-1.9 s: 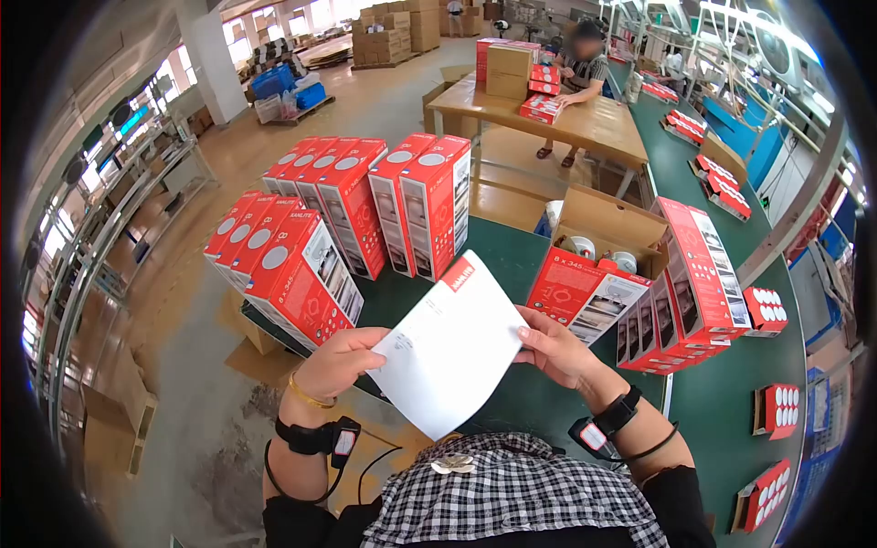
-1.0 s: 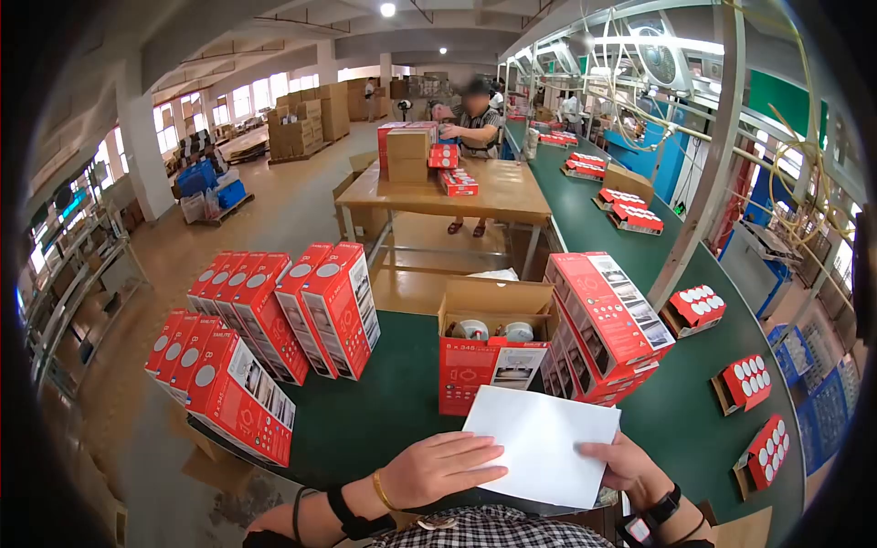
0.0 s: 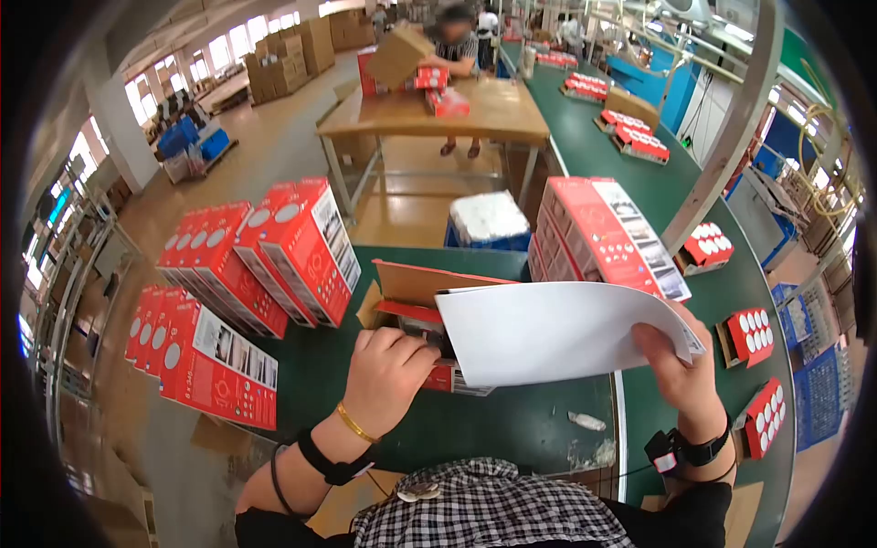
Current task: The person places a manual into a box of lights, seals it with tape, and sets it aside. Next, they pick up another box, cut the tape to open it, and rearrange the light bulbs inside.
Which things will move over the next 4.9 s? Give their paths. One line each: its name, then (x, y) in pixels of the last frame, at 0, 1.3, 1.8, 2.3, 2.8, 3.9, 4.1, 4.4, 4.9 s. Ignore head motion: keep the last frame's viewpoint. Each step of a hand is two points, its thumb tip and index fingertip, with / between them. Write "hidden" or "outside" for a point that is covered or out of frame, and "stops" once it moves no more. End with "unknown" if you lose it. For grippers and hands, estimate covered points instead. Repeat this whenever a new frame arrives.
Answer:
white paper manual: (562, 332) (504, 347) (485, 302) (468, 321) (480, 319) (463, 310) (456, 313) (446, 307) (467, 326)
red box of lights: (432, 336) (479, 336) (467, 314) (467, 333) (462, 312) (470, 320) (469, 326) (466, 338) (458, 344)
left hand: (428, 367)/(434, 357) (432, 371)/(454, 362) (419, 344)/(437, 326) (409, 346)/(419, 341) (407, 310)/(416, 304) (424, 312)/(429, 309) (426, 308)/(436, 306) (429, 305)/(439, 308) (434, 305)/(437, 308)
right hand: (637, 340)/(633, 312) (544, 378)/(575, 317) (558, 327)/(518, 271) (536, 323)/(489, 289) (539, 322)/(487, 291) (530, 317)/(484, 288) (509, 308)/(480, 286) (493, 311)/(463, 289) (505, 330)/(482, 311)

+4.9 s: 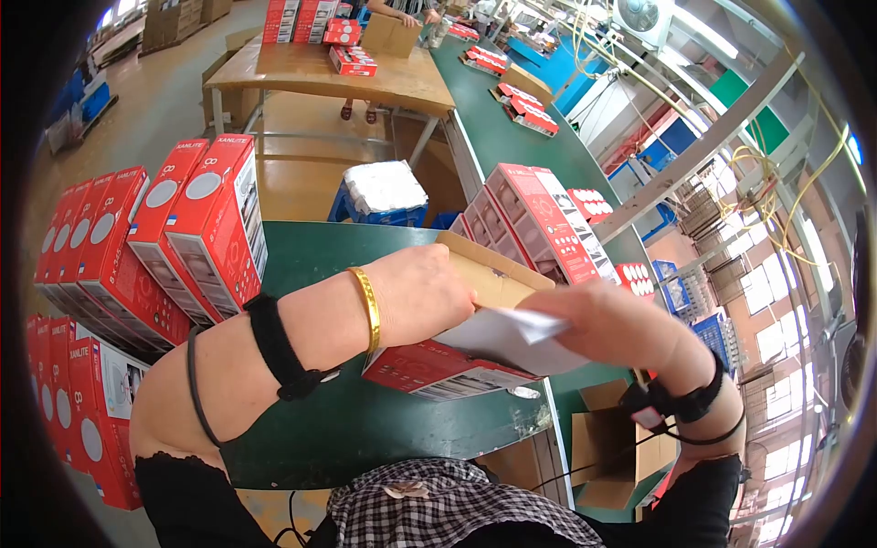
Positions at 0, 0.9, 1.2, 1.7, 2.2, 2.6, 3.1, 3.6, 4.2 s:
red box of lights: (459, 349) (453, 348) (459, 341) (471, 355) (478, 363) (474, 367) (486, 389) (490, 389) (479, 386)
left hand: (440, 313)/(440, 315) (446, 322)/(450, 320) (433, 327)/(452, 299) (432, 321)/(440, 272) (440, 361)/(444, 322) (436, 346)/(436, 326) (437, 380)/(452, 379) (473, 403)/(486, 372) (456, 417)/(482, 388)
right hand: (556, 340)/(526, 322) (475, 361)/(476, 359) (474, 372)/(464, 342) (484, 352)/(486, 313) (590, 354)/(581, 332) (558, 356)/(529, 325) (551, 364)/(544, 356) (552, 384)/(549, 356) (543, 395)/(548, 372)

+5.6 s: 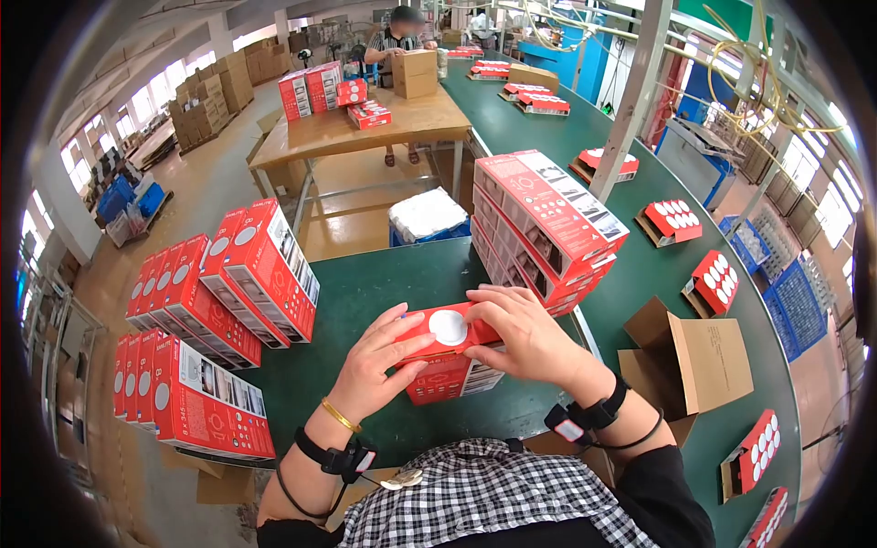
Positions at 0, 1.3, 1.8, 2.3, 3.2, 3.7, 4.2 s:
red box of lights: (449, 353) (556, 195) stops
red box of lights: (271, 269) (271, 269) (271, 269) (271, 269) (393, 332) (432, 353) (434, 354)
small metal cutter blade: (564, 374) (564, 374) (564, 374) (559, 372) (509, 371) (487, 350) (480, 343)
left hand: (417, 367)/(431, 340) (512, 146)/(523, 160) (456, 269)/(440, 255) (223, 358)/(212, 347) (375, 374)/(358, 334) (455, 420)/(432, 375) (459, 424)/(440, 378)
right hand: (472, 349)/(473, 316) (683, 451)/(677, 450) (670, 283)/(665, 281) (567, 376)/(566, 359) (514, 375)/(509, 376) (500, 350)/(497, 366) (496, 341)/(494, 362)

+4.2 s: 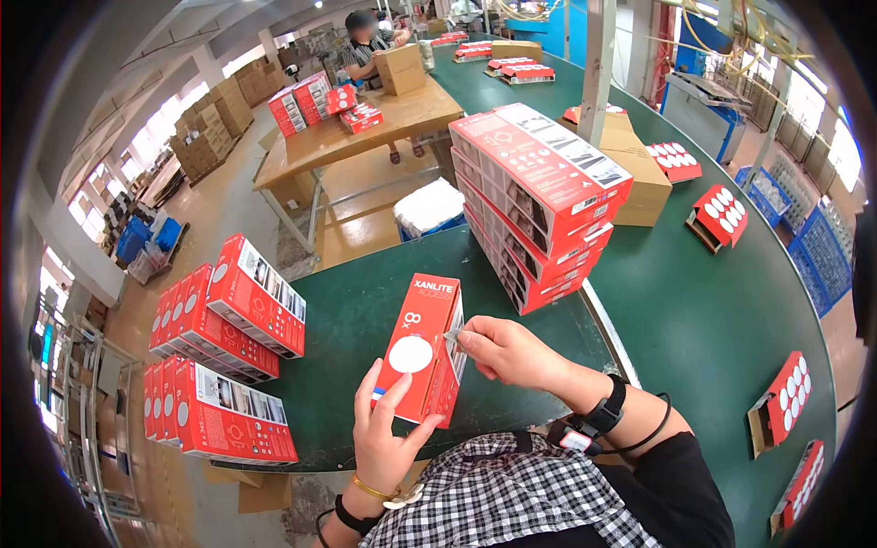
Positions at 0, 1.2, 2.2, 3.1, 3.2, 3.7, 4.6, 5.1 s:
red box of lights: (422, 351) (424, 348) (424, 367) (395, 377) (398, 379) (422, 402) (428, 421) (429, 421)
small metal cutter blade: (454, 337) (424, 361) (438, 339) (441, 310) (439, 310) (575, 371) (594, 380) (594, 380)
left hand: (435, 422)/(404, 377) (382, 387)/(376, 351) (411, 378)/(409, 370) (370, 387)/(375, 388) (364, 383)/(370, 385) (433, 384)/(438, 386) (467, 416)/(472, 414) (464, 418)/(469, 418)
right hand: (462, 335)/(467, 356) (452, 373)/(435, 363) (458, 368)/(448, 331) (444, 331)/(442, 323) (441, 324)/(447, 328) (573, 381)/(578, 362) (484, 378)/(472, 357) (480, 382)/(464, 358)

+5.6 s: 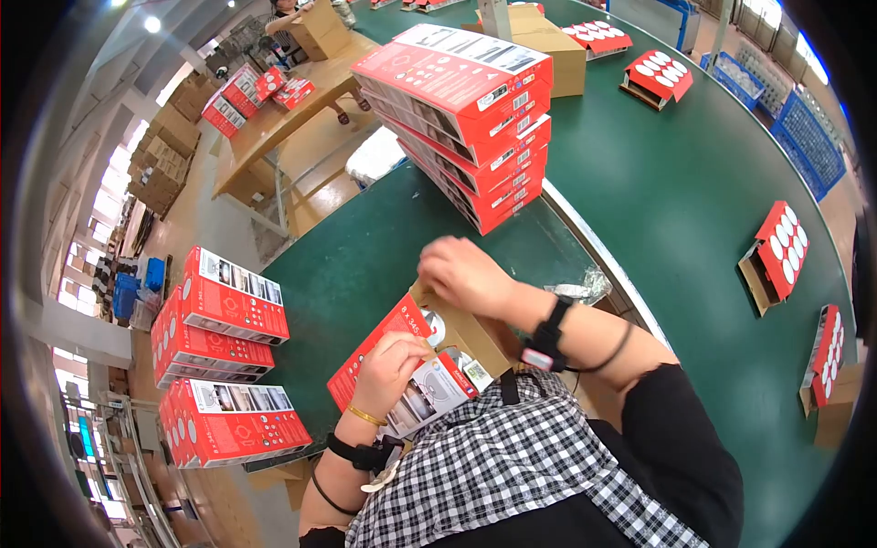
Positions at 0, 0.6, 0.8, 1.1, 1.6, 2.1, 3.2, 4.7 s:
red box of lights: (408, 367) (405, 355) (400, 360) (392, 368) (386, 369) (378, 371) (378, 371) (378, 314)
cardboard tray of white lights: (455, 345) (455, 345) (468, 331) (490, 303) (533, 284) (531, 276) (531, 281) (545, 278)
white paper manual: hidden hidden hidden (459, 318) (459, 318) (505, 279) (294, 370) (290, 368)
left hand: (420, 357)/(422, 354) (427, 344)/(430, 341) (431, 342)/(434, 339) (427, 345)/(432, 345) (432, 337)/(438, 324) (490, 331)/(488, 304) (310, 393)/(293, 389) (365, 382)/(356, 366)
right hand: (434, 288)/(429, 279) (496, 337)/(497, 335) (472, 325)/(486, 322) (534, 275)/(540, 272) (607, 246)/(605, 248) (600, 249)/(592, 243) (597, 248)/(596, 239) (607, 253)/(605, 235)

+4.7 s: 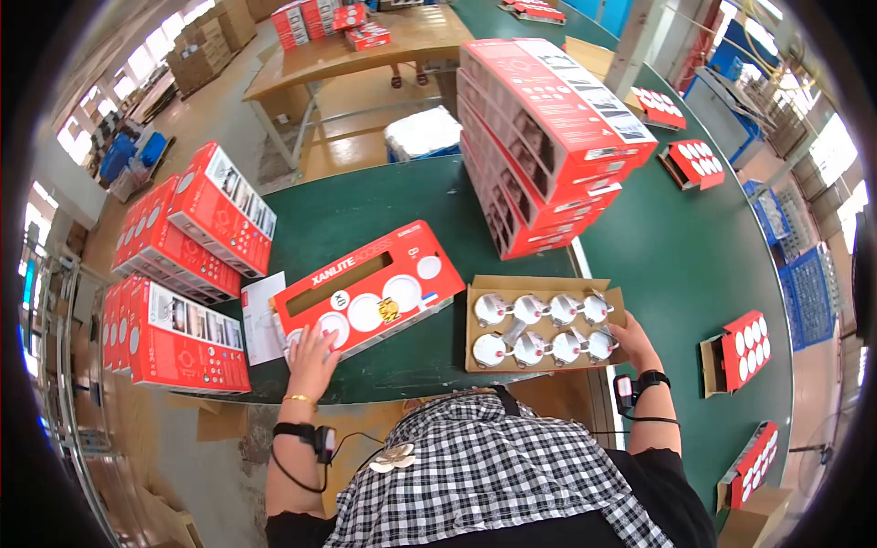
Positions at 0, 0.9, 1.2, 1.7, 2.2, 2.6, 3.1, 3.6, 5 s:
red box of lights: (367, 292) (335, 310) stops
cardboard tray of white lights: (543, 326) (473, 325) (363, 309) (393, 322) stops
left hand: (334, 357)/(331, 337) (370, 359)/(370, 349) (278, 354)/(277, 345) (289, 333)/(277, 307) (302, 316)/(303, 310) (305, 345)/(305, 337) (317, 357)/(316, 352) (318, 356)/(317, 351) (345, 297)/(344, 295)
right hand: (607, 328)/(611, 310) (559, 315)/(564, 291) (440, 276)/(443, 256) (418, 285)/(413, 265) (328, 325)/(318, 302) (334, 342)/(319, 321) (346, 364)/(329, 340) (346, 364)/(331, 342) (371, 316)/(366, 292)

